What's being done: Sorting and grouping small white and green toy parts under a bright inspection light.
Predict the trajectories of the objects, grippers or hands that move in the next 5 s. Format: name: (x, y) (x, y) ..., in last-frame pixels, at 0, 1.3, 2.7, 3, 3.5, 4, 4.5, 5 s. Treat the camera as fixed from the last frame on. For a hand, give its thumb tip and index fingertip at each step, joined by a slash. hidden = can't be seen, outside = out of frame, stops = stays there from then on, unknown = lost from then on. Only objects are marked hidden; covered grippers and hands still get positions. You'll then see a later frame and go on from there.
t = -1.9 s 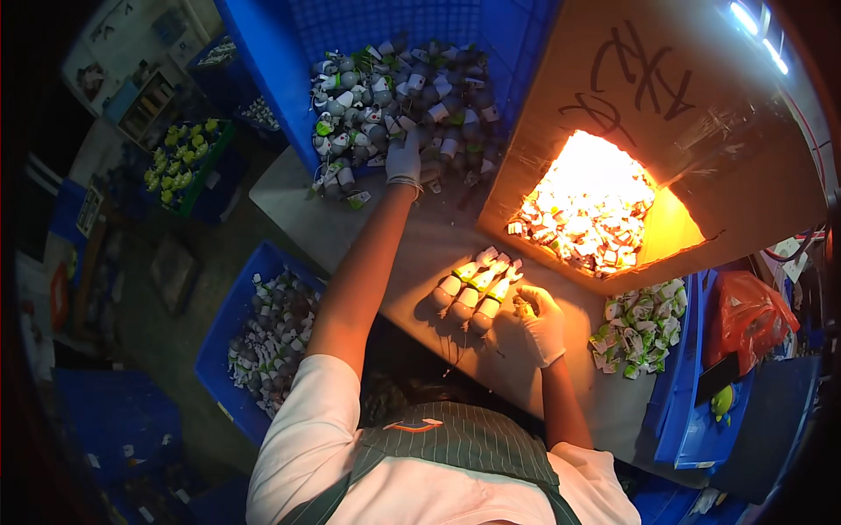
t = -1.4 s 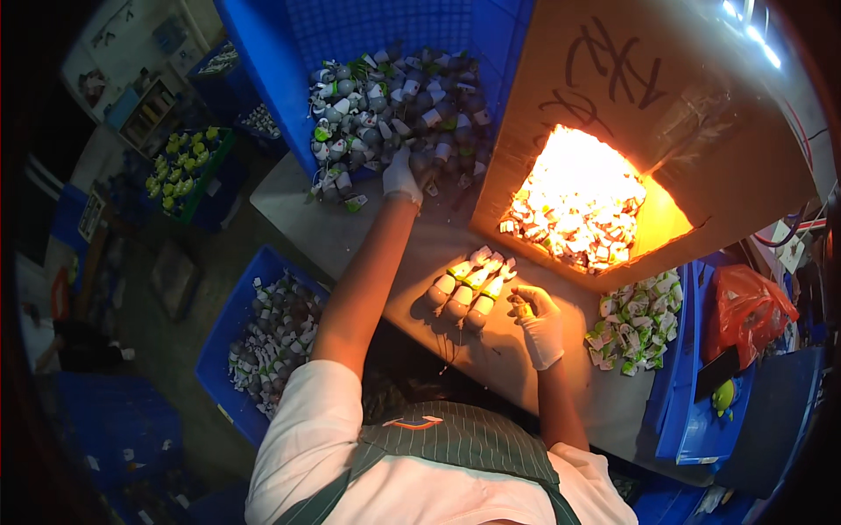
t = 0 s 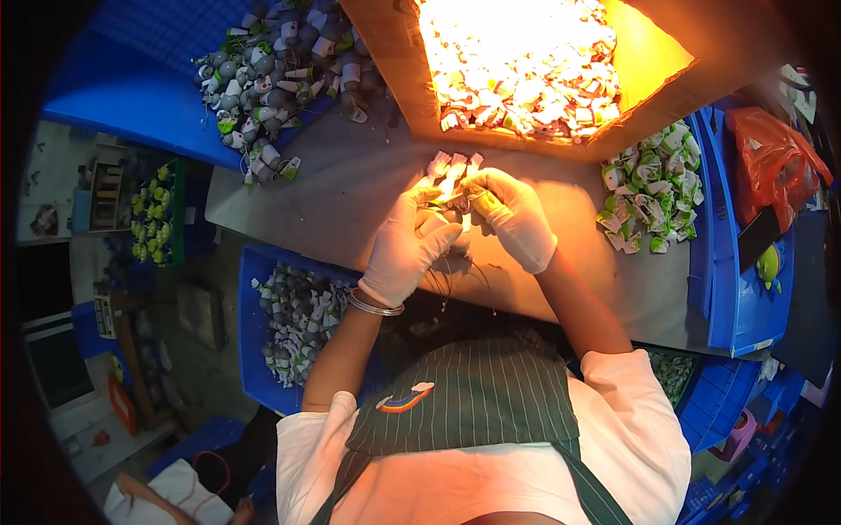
grey and white toy figure with string: (435, 224) (444, 219) (456, 213) (463, 217) (465, 215) (456, 213) (461, 211) (445, 219)
white toy body part: hidden hidden (486, 165) (497, 172) (489, 167) (478, 165) (497, 159) (469, 154)
small green and white toy piece: hidden hidden hidden hidden hidden hidden (495, 204) (473, 201)
left hand: (455, 225)/(439, 191) (458, 235)/(446, 184) (475, 213)/(474, 193) (485, 225)/(476, 193) (483, 226)/(473, 196) (472, 220)/(463, 192) (482, 216)/(471, 181) (470, 225)/(449, 185)
right hand: (469, 188)/(461, 192) (455, 207)/(452, 193) (481, 175)/(478, 171) (480, 186)/(480, 175) (553, 182)/(558, 178) (595, 184)/(599, 177) (512, 215)/(509, 206) (475, 202)/(475, 175)

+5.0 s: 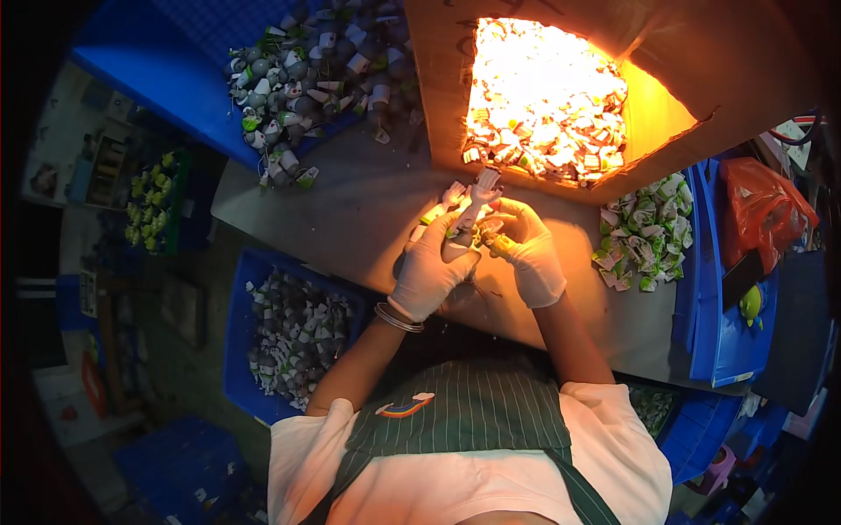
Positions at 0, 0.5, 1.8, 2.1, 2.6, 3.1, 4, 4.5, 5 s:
grey and white toy figure with string: (457, 245) (458, 256) (461, 277) (427, 308) (449, 221) (439, 234) (439, 234) hidden hidden
grey and white toy figure with string: hidden hidden hidden hidden hidden hidden (418, 212) (473, 245) (460, 247)
white toy body part: (485, 188) (501, 209) hidden hidden hidden hidden hidden hidden hidden
handful of green and white toy pieces: hidden hidden hidden hidden (610, 251) (585, 232) (587, 220) (587, 233) (587, 233)
small green and white toy piece: (486, 231) (471, 254) hidden hidden hidden hidden hidden hidden hidden
left hand: (478, 254)/(462, 214) (477, 270)/(474, 224) (460, 278)/(464, 257) (465, 278)/(465, 282) (465, 218)/(453, 191) (396, 114)/(383, 104) (389, 209)/(410, 199) (482, 259)/(486, 244) (479, 255)/(471, 219)
right hand: (489, 233)/(490, 207) (477, 241)/(476, 221) (481, 248)/(475, 279) (484, 263)/(484, 257) (603, 252)/(633, 237) (598, 217)/(598, 211) (549, 225)/(558, 206) (500, 221)/(491, 222) (492, 230)/(489, 228)

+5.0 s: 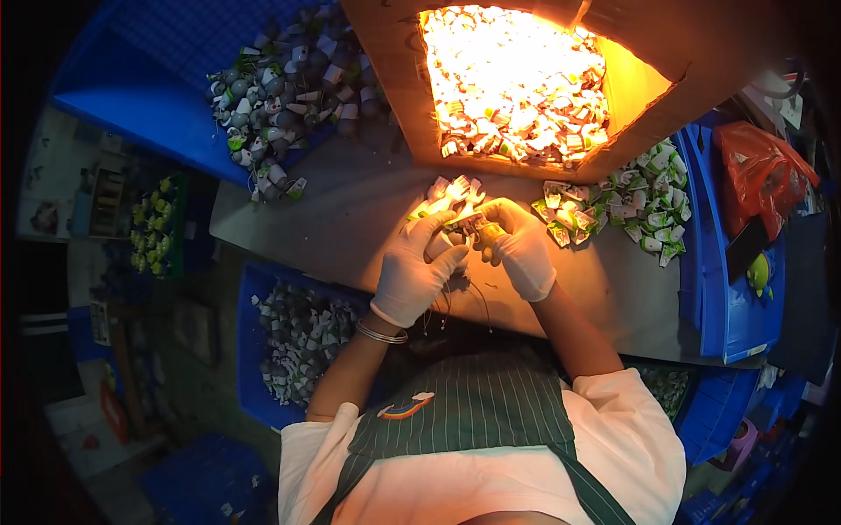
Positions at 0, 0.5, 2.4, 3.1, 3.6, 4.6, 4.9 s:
grey and white toy figure with string: (444, 241) (438, 239) (436, 236) (443, 237) (460, 240) (472, 227) (454, 228)
white toy body part: hidden hidden hidden (477, 196) (492, 194) (496, 172) (475, 168)
left hand: (465, 248)/(452, 213) (455, 250)/(446, 219) (455, 243)/(450, 214) (464, 240)/(461, 216) (475, 252)/(466, 218) (492, 235)/(477, 205) (473, 234)/(459, 198)
right hand: (475, 221)/(472, 220) (471, 232)/(462, 247) (473, 38)/(468, 37) (472, 210)/(465, 186) (472, 210)/(477, 189) (501, 224)/(505, 207) (484, 230)/(485, 202)

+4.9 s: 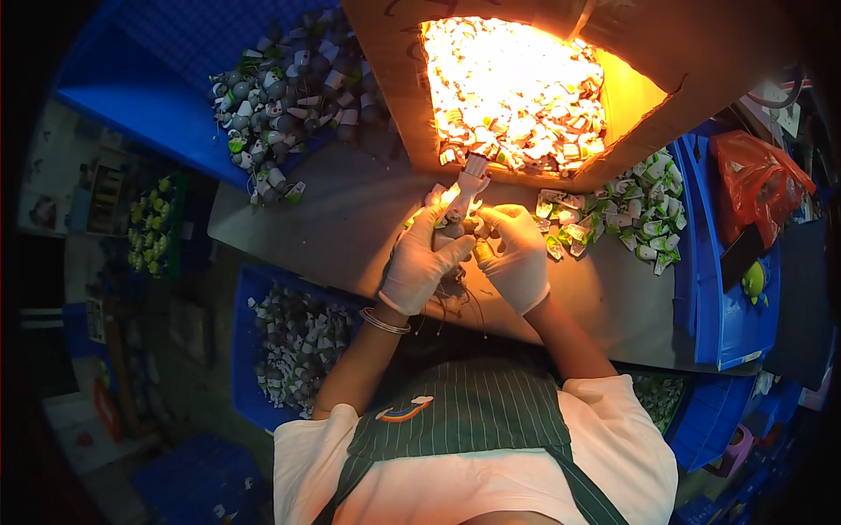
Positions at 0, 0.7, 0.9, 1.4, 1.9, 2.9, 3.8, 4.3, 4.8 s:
grey and white toy figure with string: (451, 235) (453, 254) (441, 259) (432, 278) (402, 210) (430, 248) hidden hidden hidden
grey and white toy figure with string: hidden hidden hidden hidden hidden (301, 193) (426, 243) (425, 242) (418, 240)
white toy body part: (472, 176) (490, 208) (483, 226) hidden hidden hidden hidden hidden hidden
left hand: (469, 242)/(456, 206) (475, 267)/(467, 239) (466, 268)/(457, 248) (448, 274)/(446, 266) (410, 207)/(405, 191) (313, 202)/(311, 190) (442, 253)/(429, 225) (443, 254)/(430, 212) (431, 245)/(424, 216)
right hand: (480, 237)/(481, 211) (455, 242)/(464, 224) (491, 226)/(469, 242) (465, 266)/(460, 257) (483, 236)/(486, 209) (469, 227)/(469, 209) (466, 205)/(452, 204) (451, 219)/(443, 217) (448, 227)/(439, 237)

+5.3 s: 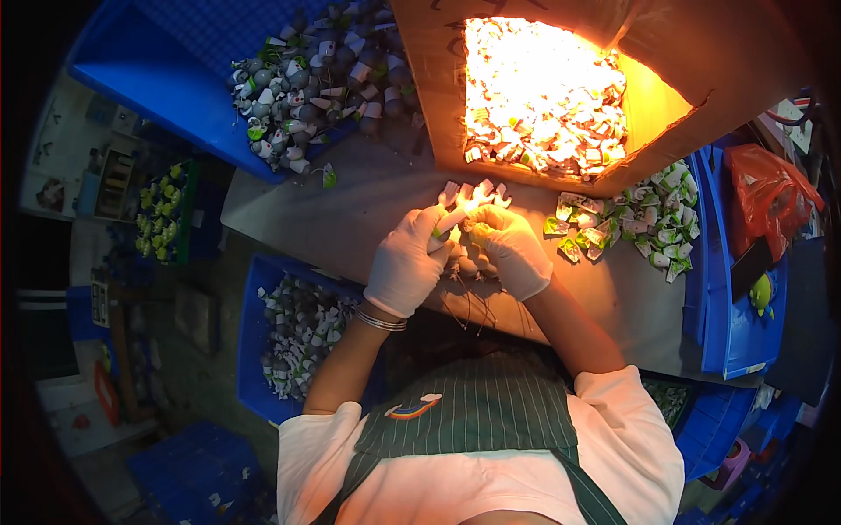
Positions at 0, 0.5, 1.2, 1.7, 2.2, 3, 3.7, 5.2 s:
grey and white toy figure with string: (442, 232) (447, 232) (440, 226) (432, 232) (435, 232) (435, 248) (468, 238) (457, 230)
white toy body part: hidden hidden hidden hidden hidden (512, 122) (499, 192) (472, 175)
left hand: (447, 245)/(449, 213) (466, 249)/(451, 209) (456, 231)/(451, 213) (447, 236)/(441, 217) (451, 240)/(446, 218) (454, 248)/(448, 226) (486, 244)/(470, 210) (475, 233)/(464, 212)
right hand: (466, 228)/(461, 223) (471, 212)/(468, 200) (562, 88)/(565, 87) (534, 45)/(537, 47) (547, 39)/(551, 40) (507, 117)/(507, 117) (481, 207)/(485, 188) (496, 227)/(493, 195)

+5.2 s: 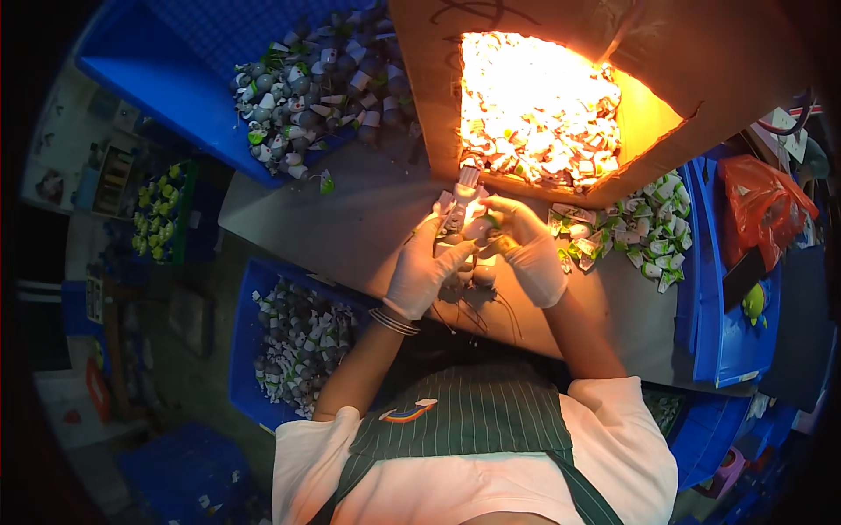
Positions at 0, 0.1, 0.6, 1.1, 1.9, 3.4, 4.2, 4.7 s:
grey and white toy figure with string: (451, 238) (442, 231) (434, 240) (445, 254) (418, 291) (474, 271) stops
grey and white toy figure with string: hidden hidden hidden hidden hidden (349, 168) (424, 254) (420, 250)
white toy body part: (467, 184) (458, 175) (452, 183) (483, 214) hidden hidden hidden hidden
small green and white toy piece: (326, 182) (326, 182) (326, 182) (326, 182) (326, 182) (343, 134) (370, 202) (370, 202)
left hand: (468, 241)/(458, 220) (466, 235)/(454, 213) (453, 250)/(440, 219) (464, 273)/(457, 238) (438, 253)/(448, 262) (372, 179)/(356, 162) (452, 267)/(457, 237) (442, 262)/(439, 230)
right hand: (489, 236)/(486, 204) (475, 237)/(472, 210) (463, 229)/(461, 212) (448, 244)/(453, 220) (474, 241)/(468, 218) (459, 225)/(453, 196) (448, 211)/(436, 204) (457, 235)/(449, 230)

